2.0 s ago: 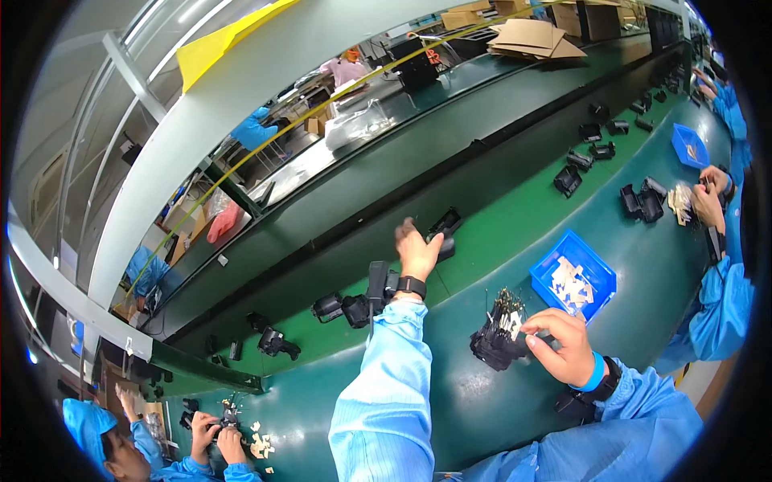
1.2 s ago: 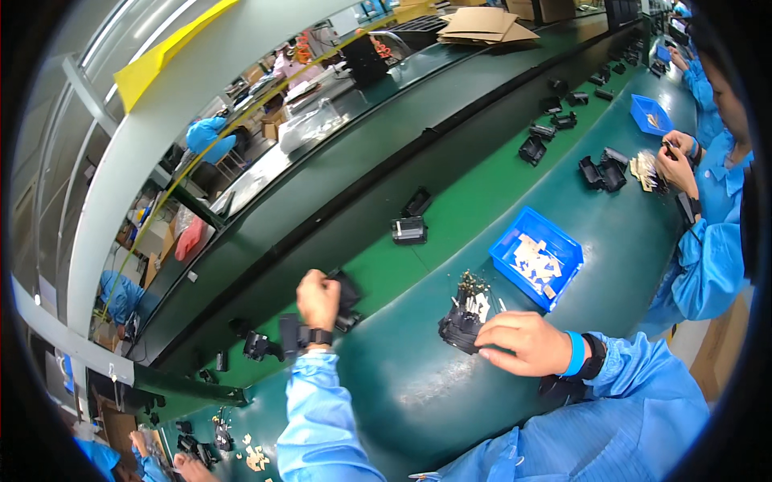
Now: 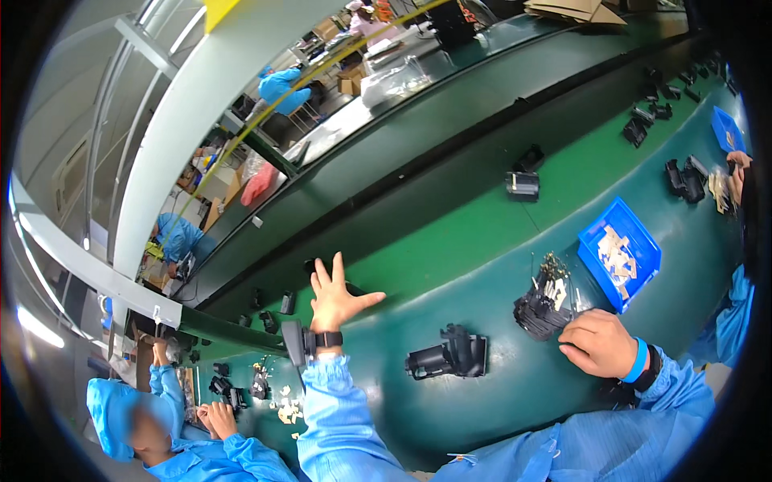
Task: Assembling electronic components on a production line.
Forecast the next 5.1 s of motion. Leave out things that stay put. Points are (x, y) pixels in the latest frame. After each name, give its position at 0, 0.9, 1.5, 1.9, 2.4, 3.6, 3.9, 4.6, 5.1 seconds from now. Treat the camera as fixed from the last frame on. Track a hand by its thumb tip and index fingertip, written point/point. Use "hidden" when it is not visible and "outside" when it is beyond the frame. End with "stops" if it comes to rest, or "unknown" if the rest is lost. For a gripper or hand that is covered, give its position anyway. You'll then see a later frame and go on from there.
narrow black plastic housing: hidden (334, 262) (324, 304) (346, 377) (390, 391) stops
black plastic housing: hidden (344, 268) (350, 290) (370, 353) (381, 351) stops
curved black plastic housing: hidden hidden (386, 280) (386, 280) (386, 280) (413, 344) (476, 409) (539, 392) (550, 379)
flexible adhesive antenna with wire: hidden hidden hidden hidden hidden (578, 301) (577, 303) (557, 327) (553, 330)
left hand: (381, 299)/(335, 254) (339, 265)/(340, 261) (340, 275)/(353, 280) (361, 350)/(367, 346) (386, 344)/(374, 315) (405, 373)/(399, 363) (414, 428)/(440, 397) (531, 367)/(532, 350) (539, 340)/(547, 346)
right hand: (564, 351)/(566, 344) (559, 356)/(562, 350) (559, 356)/(561, 351) (561, 353)/(562, 346) (564, 354)/(565, 349) (577, 337)/(579, 321) (584, 327)/(584, 320) (573, 331)/(569, 328) (570, 334)/(565, 334)

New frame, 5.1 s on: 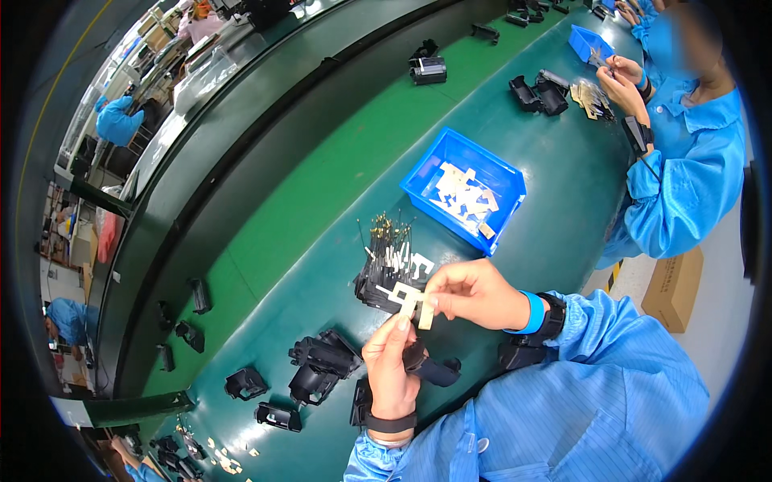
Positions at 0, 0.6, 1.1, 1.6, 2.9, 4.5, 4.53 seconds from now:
curved black plastic housing: (425, 364) (435, 378) (451, 372) hidden (430, 405) (386, 444) (389, 441)
flexible adhesive antenna with wire: (410, 301) (419, 305) (431, 322) (434, 345) (401, 328) (384, 321) (384, 322)
left hand: (399, 317)/(414, 319) (422, 330)/(421, 307) (435, 337)/(436, 322) (432, 358)/(434, 351) (405, 359)/(408, 316) (381, 407)/(384, 392) (384, 404)/(387, 388)
right hand: (431, 302)/(426, 303) (441, 297)/(430, 294) (450, 333)/(439, 319) (442, 327)/(441, 327) (428, 345)/(405, 341) (388, 321)/(391, 315) (389, 322)/(390, 316)

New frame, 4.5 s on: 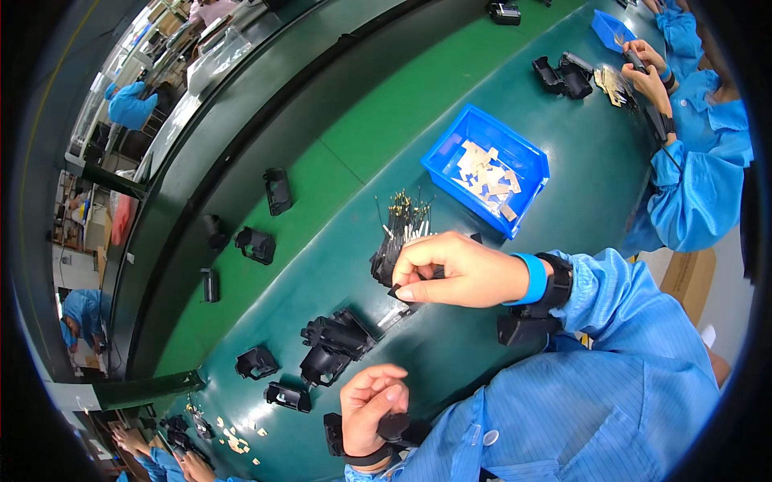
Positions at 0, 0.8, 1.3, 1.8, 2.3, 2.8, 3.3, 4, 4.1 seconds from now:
curved black plastic housing: (399, 428) (434, 399) (425, 401) (398, 343) (435, 325) (449, 343) (424, 314) (416, 316) (416, 316)
flexible adhesive antenna with wire: (401, 302) (416, 354) (425, 316) (457, 386) (440, 286) (419, 285) (426, 300) (418, 332) (416, 332)
left hand: (396, 388)/(400, 371) (425, 360)/(415, 346) (391, 347)/(405, 324) (330, 313)/(363, 292) (356, 311)/(403, 286) (442, 367)/(444, 351) (441, 339)/(433, 303) (442, 356)/(380, 315) (442, 354)/(383, 315)
right hand: (406, 303)/(408, 297) (426, 347)/(419, 333) (434, 320)/(435, 312) (462, 387)/(459, 380) (455, 286)/(446, 280) (428, 284)/(420, 286) (445, 298)/(444, 296) (438, 334)/(433, 332) (437, 334)/(432, 333)

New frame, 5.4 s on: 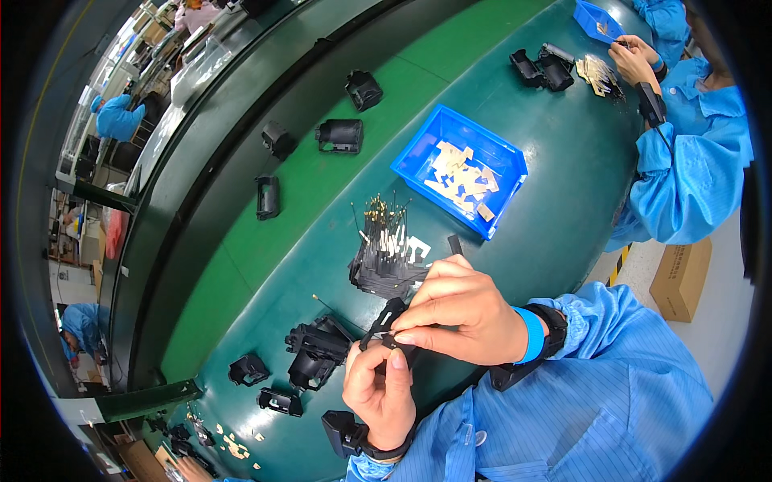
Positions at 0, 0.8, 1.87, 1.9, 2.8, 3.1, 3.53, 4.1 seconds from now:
curved black plastic housing: (392, 330) (404, 342) (398, 339) (397, 339) (397, 319) (396, 320) stops
flexible adhesive antenna with wire: (387, 337) (403, 326) (390, 339) (390, 337) (388, 344) (386, 346) stops
left hand: (396, 351)/(397, 354) (422, 351)/(387, 322) (391, 348)/(383, 343) (392, 349)/(385, 343) (407, 370)/(362, 329) (397, 370)/(355, 329) (394, 371)/(353, 333) (400, 368)/(352, 335)
right hand: (405, 342)/(401, 327) (412, 317)/(416, 309) (407, 341)/(411, 333) (408, 340)/(412, 332) (409, 346)/(411, 338) (407, 348)/(408, 343) stops

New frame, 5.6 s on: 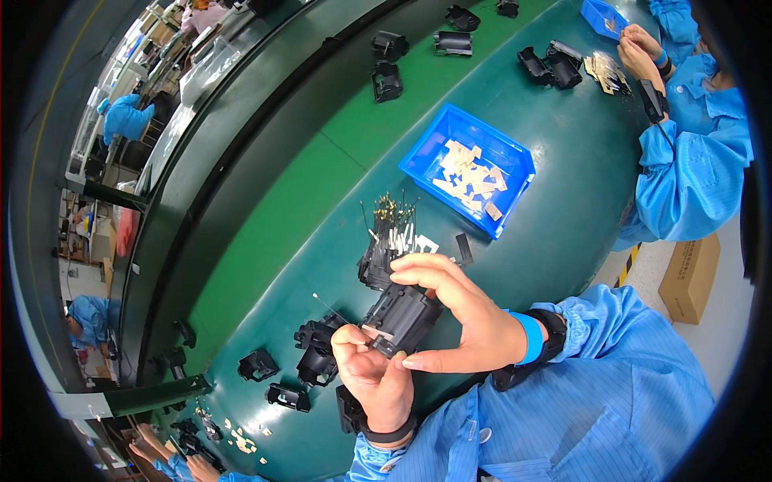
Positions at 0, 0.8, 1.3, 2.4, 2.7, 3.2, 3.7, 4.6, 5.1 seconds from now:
curved black plastic housing: (403, 319) (401, 328) (400, 329) (405, 329) (401, 333) (396, 329) (381, 318) stops
small piece of backing paper: hidden hidden hidden hidden hidden hidden hidden (406, 340) (424, 185)
left hand: (404, 357)/(359, 331) (379, 355)/(354, 327) (374, 345)/(348, 330) (389, 348)/(358, 331) (380, 343)/(346, 314) (333, 355)/(358, 308) (400, 365)/(350, 315) (414, 350)/(353, 326) (414, 355)/(350, 327)
right hand: (410, 366)/(398, 279) (413, 360)/(391, 295) (412, 363)/(389, 303) (421, 364)/(394, 306) (420, 367)/(393, 311) (433, 345)/(402, 296) (424, 338)/(420, 322) (418, 344)/(418, 332) (476, 223)/(474, 193)

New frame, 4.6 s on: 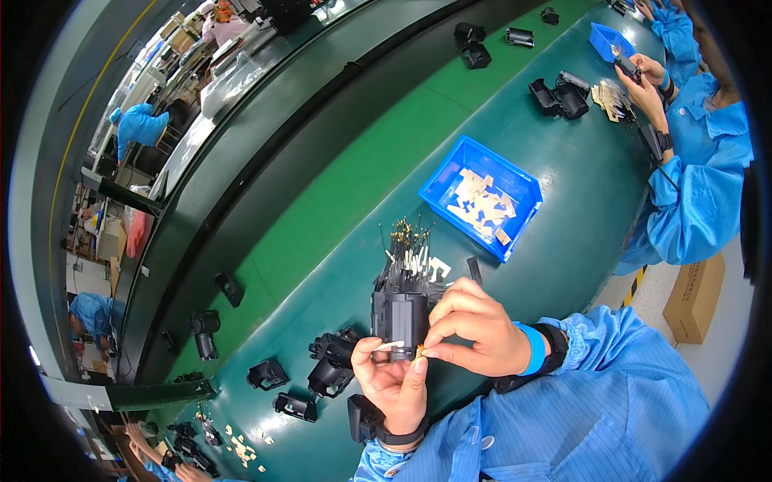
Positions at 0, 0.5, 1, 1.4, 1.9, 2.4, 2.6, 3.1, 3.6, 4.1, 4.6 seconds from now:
curved black plastic housing: (401, 324) (400, 329) (417, 331) (317, 312) (302, 196) (294, 182) stops
flexible adhesive antenna with wire: (398, 348) (398, 351) (403, 353) (292, 318) hidden hidden hidden hidden hidden hidden hidden
flexible adhesive antenna with wire: hidden (455, 286) (455, 286) (455, 286) (455, 286) (455, 286) (455, 286) (452, 294) (441, 358) (423, 359) (447, 371)
small piece of backing paper: (420, 351) (442, 211) (426, 199) (426, 199) (409, 188) hidden hidden hidden hidden hidden hidden
left hand: (426, 362)/(369, 338) (425, 367)/(367, 339) (439, 370)/(377, 341) (318, 339)/(264, 292) (291, 194)/(286, 185) (247, 222)/(248, 199) (229, 270)/(231, 223) (410, 427)/(425, 408) (439, 383)/(445, 361) (435, 374)/(442, 360) (448, 384)/(459, 374)
right hand: (429, 356)/(431, 345) (486, 246)/(486, 219) (424, 331)/(410, 296) (466, 205)/(454, 178) (434, 204)/(428, 197) (500, 186)/(495, 174) (499, 290)/(488, 280) (475, 301)/(477, 295) (452, 348)/(442, 348) (448, 364)/(434, 353) (491, 284)/(489, 283)

